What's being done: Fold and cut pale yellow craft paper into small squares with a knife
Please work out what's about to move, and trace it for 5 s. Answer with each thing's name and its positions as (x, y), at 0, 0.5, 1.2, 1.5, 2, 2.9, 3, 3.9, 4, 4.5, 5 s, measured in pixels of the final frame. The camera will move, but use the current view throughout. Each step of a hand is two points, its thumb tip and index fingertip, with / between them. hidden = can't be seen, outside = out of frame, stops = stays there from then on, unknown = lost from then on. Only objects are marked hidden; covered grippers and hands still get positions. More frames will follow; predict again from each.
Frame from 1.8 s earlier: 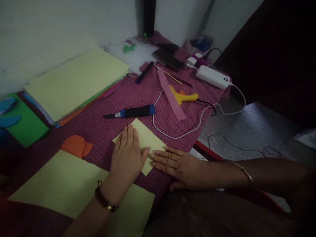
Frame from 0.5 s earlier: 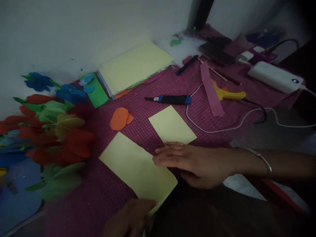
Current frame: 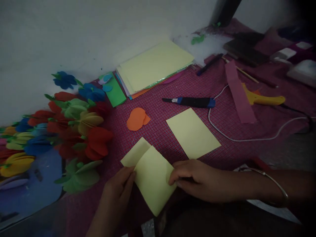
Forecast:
pale yellow paper sheet: (153, 178) (151, 169) (151, 168) (152, 166) (157, 167) (160, 167) (159, 167) (156, 171) (157, 172) (155, 175) (158, 172)
left hand: (137, 173)/(139, 173) (130, 159)/(129, 163) (131, 156)/(129, 161) (130, 156)/(131, 148) (152, 161)/(154, 147) (158, 164)/(155, 144) (158, 164)/(154, 144) (160, 165)/(154, 145) (161, 166)/(154, 145) (166, 177)/(168, 162) (161, 185)/(166, 165)
right hand: (180, 183)/(168, 187) (171, 169)/(161, 168) (170, 166)/(161, 168) (170, 165)/(161, 167) (174, 172)/(169, 172) (193, 201)/(176, 194) (200, 200)/(181, 193) (173, 206)/(164, 198) (179, 210)/(165, 201) (187, 205)/(175, 192) (202, 145)/(191, 137)

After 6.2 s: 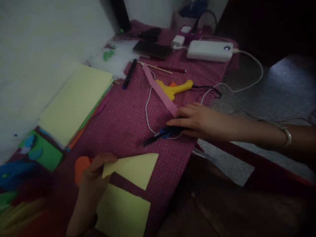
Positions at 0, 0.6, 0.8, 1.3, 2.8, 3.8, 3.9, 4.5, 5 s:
blue and black utility knife: (164, 133) (173, 136) (172, 137) (170, 144) (170, 161) (159, 175) (160, 176) (165, 180) (165, 180)
folded pale yellow paper: (134, 169) (136, 160) (136, 161) (135, 161) (136, 161) (135, 160) (135, 160) (134, 165) (134, 165)
left hand: (115, 164)/(115, 162) (139, 159)/(135, 140) (140, 159)/(136, 140) (141, 158)/(135, 140) (147, 161)/(143, 142) (145, 160)/(136, 140) (145, 160)/(136, 140) (124, 205)/(115, 185) (124, 209)/(111, 192)
right hand: (182, 130)/(168, 126) (188, 128)/(173, 127) (185, 129)/(171, 129) (179, 142)/(168, 137) (183, 160)/(171, 151) (172, 175)/(161, 164) (176, 176)/(164, 165) (183, 177)/(170, 168) (183, 177)/(170, 168)

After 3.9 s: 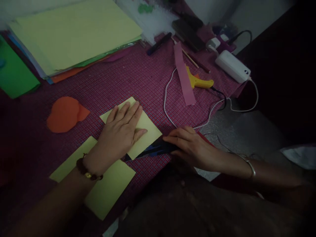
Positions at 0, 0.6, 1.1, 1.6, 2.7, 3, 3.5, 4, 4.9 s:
blue and black utility knife: (154, 150) (159, 155) (160, 155) (160, 157) (154, 166) (151, 169) (147, 181) (137, 191) (149, 95)
pale yellow paper sheet: (101, 181) (102, 177) (103, 175) (102, 175) (104, 171) (104, 171) (107, 170) (106, 170) (97, 171)
left hand: (145, 130)/(144, 107) (104, 166)/(104, 141) (101, 171)/(95, 147) (101, 170)/(96, 147) (105, 169)/(104, 149) (105, 170)/(105, 149) (106, 171)/(106, 149) (106, 171)/(106, 150) (111, 215)/(106, 195)
right hand: (172, 153)/(163, 141) (178, 156)/(169, 145) (178, 157)/(169, 145) (176, 158)/(167, 146) (169, 166)/(158, 155) (166, 172)/(155, 162) (163, 180)/(152, 171) (153, 191)/(141, 182) (160, 101)/(156, 91)

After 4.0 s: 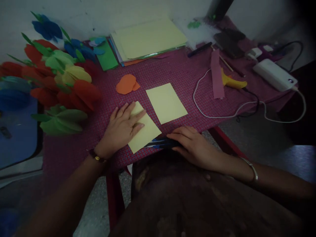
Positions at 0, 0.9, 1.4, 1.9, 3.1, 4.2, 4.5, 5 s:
blue and black utility knife: (162, 143) (184, 84) (188, 86) stops
pale yellow paper sheet: (140, 128) (137, 124) (138, 123) (140, 125) (150, 136) (147, 132) stops
left hand: (143, 125)/(145, 112) (141, 150)/(140, 138) (141, 142)/(138, 139) (91, 173)/(91, 158) (141, 145)/(142, 139) (136, 140)/(137, 138) (135, 138)/(135, 137) (142, 148)/(138, 142)
right hand: (173, 148)/(166, 138) (192, 89)/(190, 81) (178, 118)/(170, 111) (163, 137)/(152, 134) (169, 140)/(162, 139) (163, 133)/(159, 136) (162, 132)/(160, 137) (162, 133)/(162, 137)

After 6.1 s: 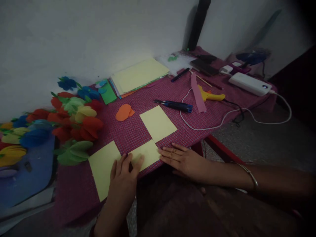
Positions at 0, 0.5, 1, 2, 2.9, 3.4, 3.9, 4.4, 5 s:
pale yellow paper piece: (104, 168) (104, 168) (111, 165) (111, 167) (119, 174) (119, 173) (118, 173) (118, 167) (117, 167)
left hand: (132, 170)/(141, 157) (130, 186)/(136, 174) (117, 196)/(113, 173) (95, 198)/(101, 193) (107, 185)/(109, 175) (106, 185)/(108, 177) (107, 185)/(109, 176) (112, 187)/(121, 168) (122, 198)/(115, 181)
right hand: (172, 171)/(159, 159) (170, 170)/(159, 159) (155, 164)/(146, 160) (126, 180)/(107, 165) (125, 170)/(126, 172) (126, 167)/(126, 170) (126, 168)/(126, 170) (124, 167)/(126, 167) (137, 198)/(123, 176)

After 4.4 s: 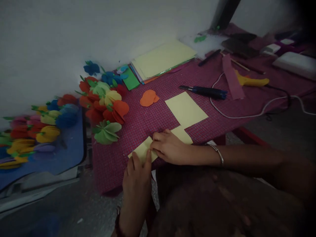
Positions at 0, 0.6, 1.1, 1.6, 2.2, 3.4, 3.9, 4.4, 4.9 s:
blue and black utility knife: (204, 92) (204, 92) (204, 92) (204, 92) (198, 107) (208, 124) (211, 124) (209, 121) (208, 123)
pale yellow paper piece: (143, 151) (142, 151) (142, 153) (156, 145) (175, 135) (175, 137) (174, 139) stops
left hand: (142, 166)/(149, 151) (151, 177)/(144, 162) (138, 175)/(141, 168) unknown
right hand: (154, 150)/(154, 150) (166, 178)/(153, 158) (174, 167)/(161, 148) (203, 111)/(195, 104) (213, 106)/(202, 100) (221, 123)/(208, 119) (227, 121)/(214, 119) (227, 119)/(215, 115) (225, 121)/(212, 117)

